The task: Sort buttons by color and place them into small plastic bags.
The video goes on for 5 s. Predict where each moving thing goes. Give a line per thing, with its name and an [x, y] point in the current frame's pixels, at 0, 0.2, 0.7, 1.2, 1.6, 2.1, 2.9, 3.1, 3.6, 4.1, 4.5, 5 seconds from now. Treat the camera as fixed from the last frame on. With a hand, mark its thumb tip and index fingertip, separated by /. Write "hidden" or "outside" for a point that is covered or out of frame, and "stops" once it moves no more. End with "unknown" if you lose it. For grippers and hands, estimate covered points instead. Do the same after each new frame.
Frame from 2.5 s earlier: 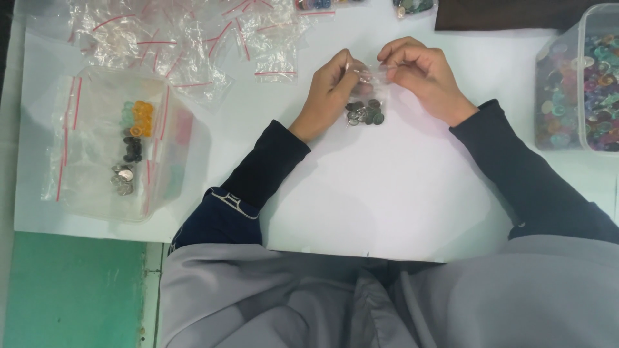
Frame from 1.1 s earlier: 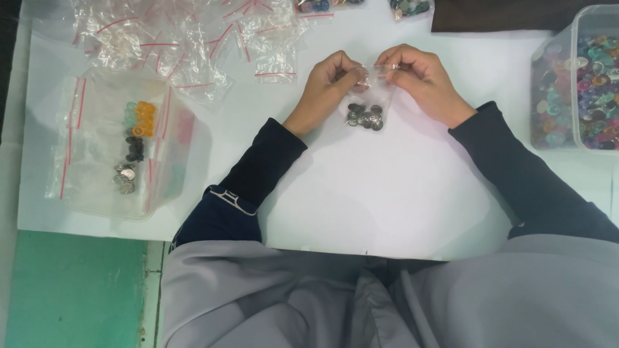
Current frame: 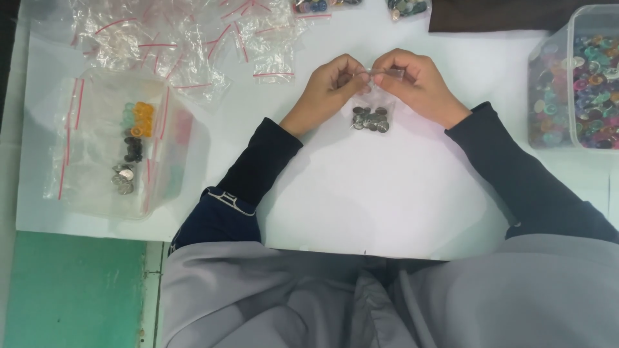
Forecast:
small zip bag of dark buttons: [372, 104] [372, 107] [368, 98] [370, 75] [380, 67] [359, 73] [72, 161] [82, 174] [101, 183] [95, 184] [110, 182] [115, 175]
left hand: [368, 77]/[364, 81] [371, 82]/[366, 84] [362, 67]/[359, 74] [368, 74]/[365, 78] [368, 74]/[362, 77] [360, 91]/[352, 86] [46, 179]/[63, 180] [64, 198]/[66, 186] [68, 211]/[72, 213] [62, 203]/[39, 203] [50, 201]/[47, 202] [47, 192]/[48, 197]
right hand: [375, 77]/[376, 80] [373, 79]/[373, 81] [374, 78]/[372, 77] [371, 82]/[371, 73] [381, 70]/[381, 71] [364, 81]/[365, 82] [61, 147]/[67, 146] [82, 151]/[74, 160] [104, 156]/[101, 162] [76, 157]/[49, 164] [106, 176]/[117, 178] [116, 183]/[132, 187]

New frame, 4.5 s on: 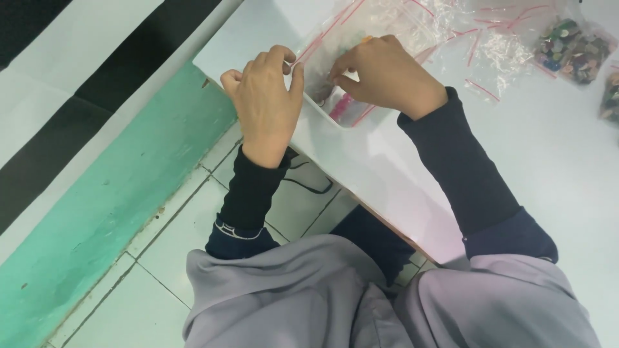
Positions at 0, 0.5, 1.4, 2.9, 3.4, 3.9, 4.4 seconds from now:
left hand: [296, 66]/[294, 66] [303, 59]/[297, 62] [416, 94]/[417, 74] outside outside outside outside
right hand: [340, 77]/[335, 84] [336, 88]/[332, 98] [432, 46]/[430, 33] outside outside outside outside

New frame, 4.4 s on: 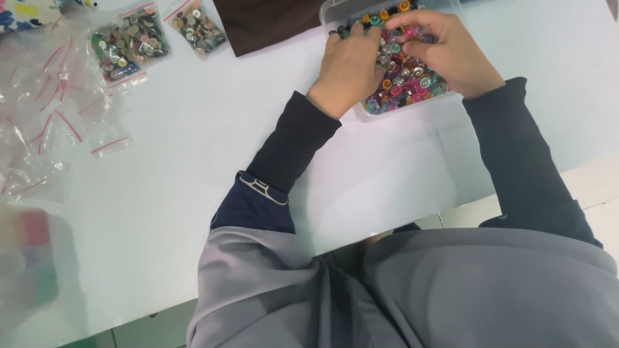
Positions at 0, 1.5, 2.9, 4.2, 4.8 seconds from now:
pink button: hidden [274, 65] [253, 95] stops
pink button: [409, 34] [307, 51] [278, 87] stops
left hand: [381, 68]/[376, 42] [278, 70]/[280, 61] [257, 100]/[256, 94] [357, 55]/[365, 56] [353, 56]/[363, 57]
right hand: [406, 44]/[387, 28] [310, 57]/[304, 37] [279, 92]/[279, 86] [373, 68]/[374, 60] [373, 52]/[364, 38]

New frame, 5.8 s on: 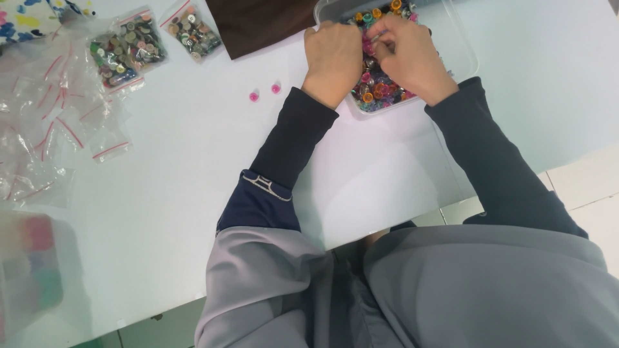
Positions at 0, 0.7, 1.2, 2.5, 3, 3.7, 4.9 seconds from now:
pink button: hidden hidden [376, 19] [201, 112] [205, 116] stops
pink button: hidden hidden [397, 11] [228, 105] stops
left hand: [344, 49]/[350, 52] [334, 28]/[354, 42] [366, 25]/[385, 27] [199, 122]/[200, 110] [202, 123]/[202, 114] [204, 123]/[199, 106] [366, 68]/[368, 68]
right hand: [378, 45]/[368, 38] [390, 31]/[383, 38] [398, 20]/[389, 11] [227, 108]/[225, 105] [231, 109]/[228, 105] [237, 109]/[230, 95] [383, 79]/[377, 54]

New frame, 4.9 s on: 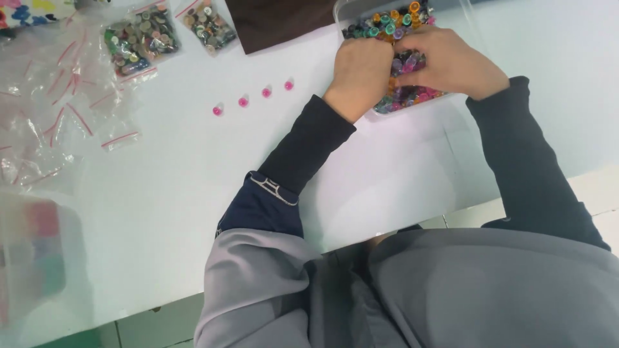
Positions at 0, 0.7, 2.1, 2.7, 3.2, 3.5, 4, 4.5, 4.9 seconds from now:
pink button: hidden [424, 28] [284, 108] [294, 98] [294, 96] stops
left hand: [378, 71]/[380, 71] [369, 57]/[383, 48] [268, 115]/[267, 109] [263, 111]/[267, 108] [266, 112]/[268, 105] [267, 113]/[268, 106] [324, 95]/[328, 77] [397, 95]/[400, 85] [378, 73]/[389, 74]
right hand: [395, 82]/[390, 57] [412, 39]/[398, 34] [286, 113]/[281, 109] [296, 100]/[294, 97] [297, 100]/[293, 94] [296, 103]/[293, 95] [332, 77]/[323, 61] [407, 111]/[405, 79] [408, 80]/[399, 72]

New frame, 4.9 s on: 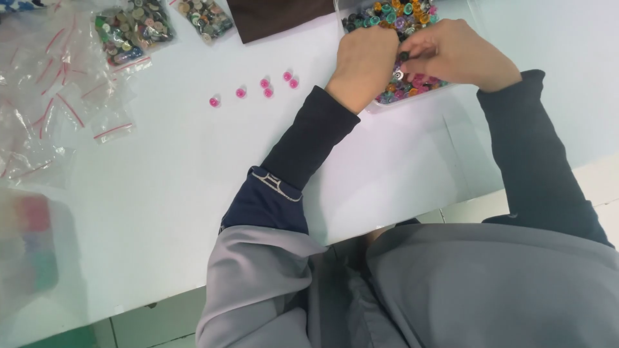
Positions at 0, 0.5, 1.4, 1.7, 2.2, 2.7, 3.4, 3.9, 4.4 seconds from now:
pink button: hidden hidden hidden [358, 27] [229, 105] [225, 111] stops
pink button: hidden [413, 40] [400, 36] [344, 56] [261, 87] [256, 101] stops
left hand: [373, 62]/[385, 63] [382, 45]/[388, 50] [393, 39]/[391, 36] [349, 44]/[351, 30] [226, 111]/[226, 103] [220, 115]/[219, 111] [222, 118]/[218, 110] [216, 114]/[211, 103] [356, 54]/[355, 33]
right hand: [405, 68]/[395, 59] [413, 47]/[398, 46] [398, 56]/[385, 41] [372, 31]/[372, 28] [259, 92]/[250, 77] [256, 99]/[246, 90] [251, 98]/[249, 94] [252, 93]/[258, 84] [401, 43]/[407, 19]

